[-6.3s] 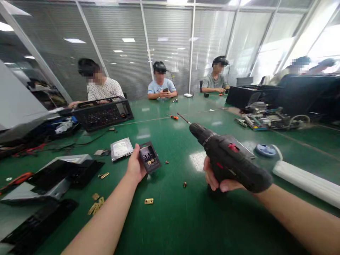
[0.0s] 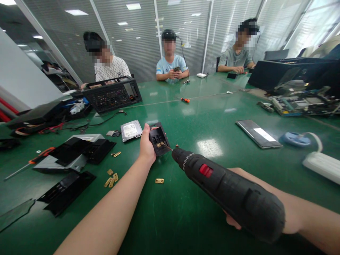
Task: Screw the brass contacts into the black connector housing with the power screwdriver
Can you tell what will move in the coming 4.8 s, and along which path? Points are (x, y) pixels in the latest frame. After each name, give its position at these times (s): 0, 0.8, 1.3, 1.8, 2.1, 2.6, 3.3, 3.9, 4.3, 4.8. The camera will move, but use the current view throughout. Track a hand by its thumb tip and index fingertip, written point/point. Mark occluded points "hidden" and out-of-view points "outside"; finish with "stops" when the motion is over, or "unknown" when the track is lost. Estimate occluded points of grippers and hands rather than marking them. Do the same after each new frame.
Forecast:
black connector housing: (159, 140) (158, 141) (151, 137) (150, 142) (150, 141) (151, 143) (150, 139) (151, 140) stops
black and red power screwdriver: hidden (219, 142) (194, 119) (195, 126) (197, 128) (195, 124) (201, 122) (204, 119) (202, 121) (200, 122)
left hand: (146, 123)/(158, 129) (147, 126)/(151, 132) (140, 124)/(143, 129) (140, 134)/(140, 137) (143, 135)/(142, 133) (141, 137)/(140, 134) (140, 138)/(140, 133) (140, 139)/(143, 133) (143, 136)/(144, 133) (144, 132)/(145, 132)

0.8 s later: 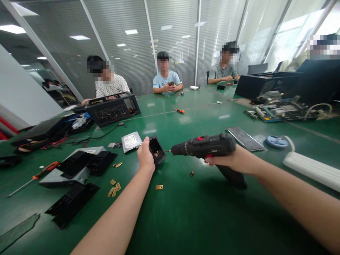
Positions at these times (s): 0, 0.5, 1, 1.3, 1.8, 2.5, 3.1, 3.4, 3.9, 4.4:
black connector housing: (157, 151) (150, 147) (149, 152) (149, 151) (150, 153) (150, 149) (150, 150) (152, 151) (152, 150) hidden
black and red power screwdriver: (208, 149) (188, 129) (189, 135) (191, 136) (189, 133) (194, 131) (197, 128) (195, 130) (194, 131) (194, 158)
left hand: (146, 137)/(150, 142) (140, 136)/(143, 140) (140, 145)/(140, 148) (143, 146)/(142, 144) (141, 148)/(140, 145) (141, 149)/(140, 144) (141, 149)/(142, 144) (143, 146)/(144, 144) (144, 143)/(145, 143) unknown
right hand: (205, 162)/(201, 155) (189, 135)/(194, 131) (189, 145)/(197, 135) (190, 145)/(197, 137) (190, 141)/(199, 133) (193, 139)/(201, 134) (195, 137)/(204, 131) (195, 139)/(202, 133) (194, 141)/(200, 132) (200, 162)/(190, 157)

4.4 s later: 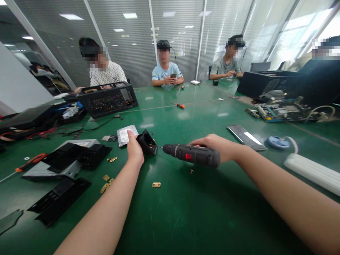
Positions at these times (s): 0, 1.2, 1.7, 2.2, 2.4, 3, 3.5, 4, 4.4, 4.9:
black and red power screwdriver: (194, 155) (201, 171) (201, 171) (198, 189) (196, 200) (201, 179) (200, 184) (201, 184) (200, 184) (194, 184)
right hand: (200, 159)/(190, 154) (206, 182)/(203, 176) (206, 181)/(204, 175) unknown

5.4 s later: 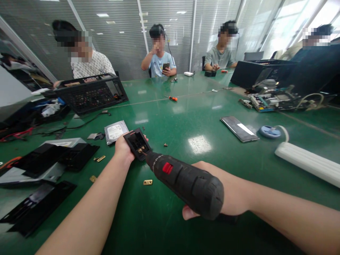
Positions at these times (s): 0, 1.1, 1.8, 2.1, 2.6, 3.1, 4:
right hand: (184, 226)/(193, 205) (182, 225)/(197, 204) (189, 237)/(175, 187) (190, 238)/(176, 187) (189, 243)/(182, 196) (192, 239)/(192, 207) (190, 236)/(200, 212)

